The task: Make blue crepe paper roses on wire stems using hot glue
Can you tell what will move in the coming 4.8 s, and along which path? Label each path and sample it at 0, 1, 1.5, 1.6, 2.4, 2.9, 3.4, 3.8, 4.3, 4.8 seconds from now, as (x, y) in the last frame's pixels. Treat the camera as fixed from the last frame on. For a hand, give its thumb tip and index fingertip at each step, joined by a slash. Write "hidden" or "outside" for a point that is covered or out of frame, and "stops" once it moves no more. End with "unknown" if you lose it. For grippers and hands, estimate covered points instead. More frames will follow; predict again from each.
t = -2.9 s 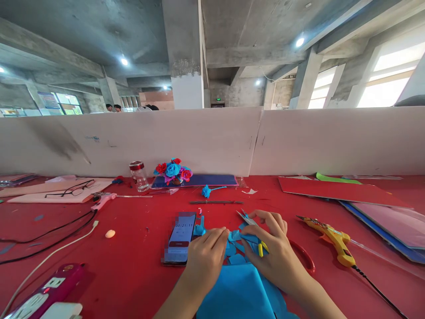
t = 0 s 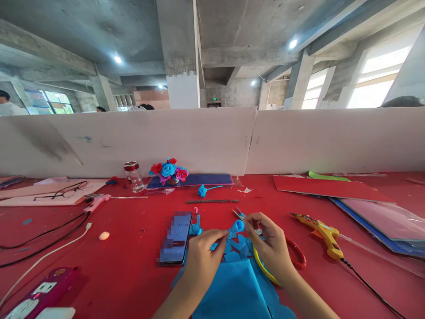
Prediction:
blue paper rosebud on wire stem: (238, 227) (231, 210) (241, 216) (239, 214) (234, 213) (235, 213) (233, 211) (235, 211) stops
yellow hot glue gun: (323, 231) (321, 231) (304, 213) (308, 208) (270, 230) stops
left hand: (227, 236)/(232, 234) (230, 232)/(231, 234) (232, 233)/(234, 238) (230, 231)/(232, 236) (224, 228)/(227, 232) (224, 227)/(227, 232) (222, 225)/(225, 231) (225, 226)/(227, 233) stops
right hand: (246, 222)/(246, 225) (322, 245)/(342, 260) (303, 226)/(307, 231) (297, 222)/(300, 226) (260, 237)/(260, 236) stops

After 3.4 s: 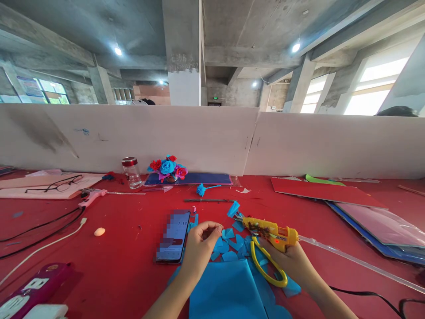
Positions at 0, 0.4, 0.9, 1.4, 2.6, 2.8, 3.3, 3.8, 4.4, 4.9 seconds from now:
blue paper rosebud on wire stem: (233, 211) (235, 212) (237, 213) (237, 214) (224, 202) (226, 203) (222, 201) stops
yellow hot glue gun: (272, 232) (274, 232) (275, 233) (275, 234) (321, 241) (328, 243) stops
left hand: (222, 225)/(225, 231) (225, 226)/(227, 233) (226, 228)/(228, 232) (226, 228)/(229, 231) (219, 220)/(219, 218) (218, 221)/(218, 218) (214, 218)/(215, 215) stops

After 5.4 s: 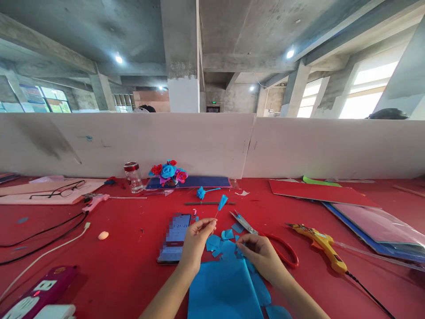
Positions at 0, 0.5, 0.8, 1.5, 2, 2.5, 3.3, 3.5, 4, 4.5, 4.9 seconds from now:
blue paper rosebud on wire stem: (222, 204) (222, 205) (222, 205) (222, 204) (222, 205) (223, 205) (223, 204) (225, 206) (223, 208) (224, 211) (225, 212)
round blue crepe paper petal: (230, 251) (234, 280) (232, 279) (233, 279) (233, 278) (226, 275) (224, 252) (226, 250) (235, 236) (232, 237) (231, 238)
left hand: (216, 221)/(216, 219) (215, 222)/(216, 220) (216, 222)/(216, 220) (215, 221)/(216, 220) (216, 221)/(216, 221) (215, 222)/(216, 221) (217, 221)/(218, 221) (219, 222)/(219, 224) (226, 227)/(226, 238) (230, 236)/(232, 242) (229, 234)/(234, 239)
right hand: (237, 245)/(236, 253) (231, 290)/(228, 283) (228, 287)/(229, 284) (230, 289)/(225, 280) (230, 284)/(227, 280) (231, 272)/(225, 274) (231, 257)/(226, 261) (230, 247)/(230, 252) (238, 237)/(239, 242) (237, 237)/(237, 249) (237, 240)/(235, 250)

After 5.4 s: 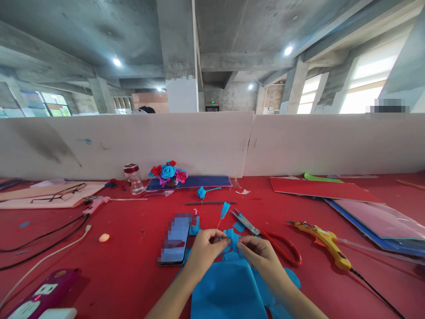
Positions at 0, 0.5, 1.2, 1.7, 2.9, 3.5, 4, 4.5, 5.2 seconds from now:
blue paper rosebud on wire stem: (224, 212) (229, 218) (231, 221) (234, 225) (223, 216) (224, 217) (227, 218) (228, 218) (223, 219)
round blue crepe paper petal: (232, 238) (233, 236) (236, 238) (238, 240) (233, 236) (235, 239) (237, 244) (239, 243) (236, 239)
left hand: (231, 237)/(229, 242) (234, 243)/(234, 243) (235, 243)/(239, 251) (236, 244)/(240, 260) (235, 240)/(238, 249) (236, 236)/(232, 248) (241, 242)/(233, 252) (243, 248)/(234, 255) (237, 243)/(233, 260)
right hand: (236, 242)/(235, 249) (235, 242)/(232, 247) (236, 242)/(233, 248) (237, 238)/(241, 252) (237, 240)/(236, 253) (238, 246)/(236, 254) (239, 251)/(242, 250) (240, 250)/(243, 248) (241, 241)/(240, 244)

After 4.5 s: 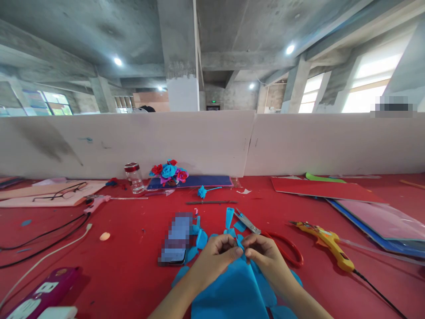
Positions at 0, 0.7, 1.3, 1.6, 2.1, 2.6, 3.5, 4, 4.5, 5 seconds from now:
blue paper rosebud on wire stem: (229, 218) (224, 219) (225, 218) (225, 218) (223, 217) (219, 211) (216, 206) (230, 209) (230, 213) (233, 223)
yellow hot glue gun: (326, 237) (326, 237) (326, 237) (326, 237) (326, 237) (326, 237) (326, 237) (326, 237) (320, 235) (305, 204)
round blue crepe paper petal: (240, 244) (237, 239) (236, 240) (236, 240) (235, 238) (230, 235) (230, 263) (230, 273) (230, 273) hidden
left hand: (244, 248)/(235, 255) (238, 243)/(234, 261) (235, 241)/(227, 257) (235, 239)/(221, 255) (236, 241)/(226, 257) (230, 231)/(225, 245) (219, 221)/(222, 228) (223, 224)/(228, 221) (225, 227)/(229, 228) (227, 230)/(228, 230)
right hand: (242, 250)/(245, 248) (242, 241)/(241, 244) (241, 240)/(240, 243) (241, 239)/(239, 245) (240, 243)/(238, 244) (245, 232)/(242, 232) (239, 263)/(238, 265) (286, 232)/(282, 230) (325, 248)/(335, 254) (304, 212)/(298, 217)

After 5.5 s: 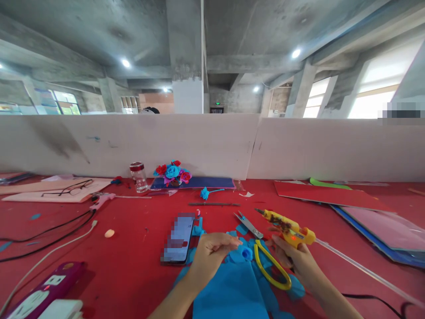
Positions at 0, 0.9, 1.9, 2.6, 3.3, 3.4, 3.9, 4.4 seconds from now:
blue paper rosebud on wire stem: (246, 253) (238, 218) stops
yellow hot glue gun: (290, 229) (283, 242) (279, 242) (278, 244) (277, 245) (277, 245) (281, 244) (281, 244)
left hand: (237, 240)/(242, 246) (239, 237)/(239, 237) stops
right hand: (274, 236)/(272, 246) (264, 244)/(267, 255) (264, 244)/(275, 262) (265, 246)/(274, 259) stops

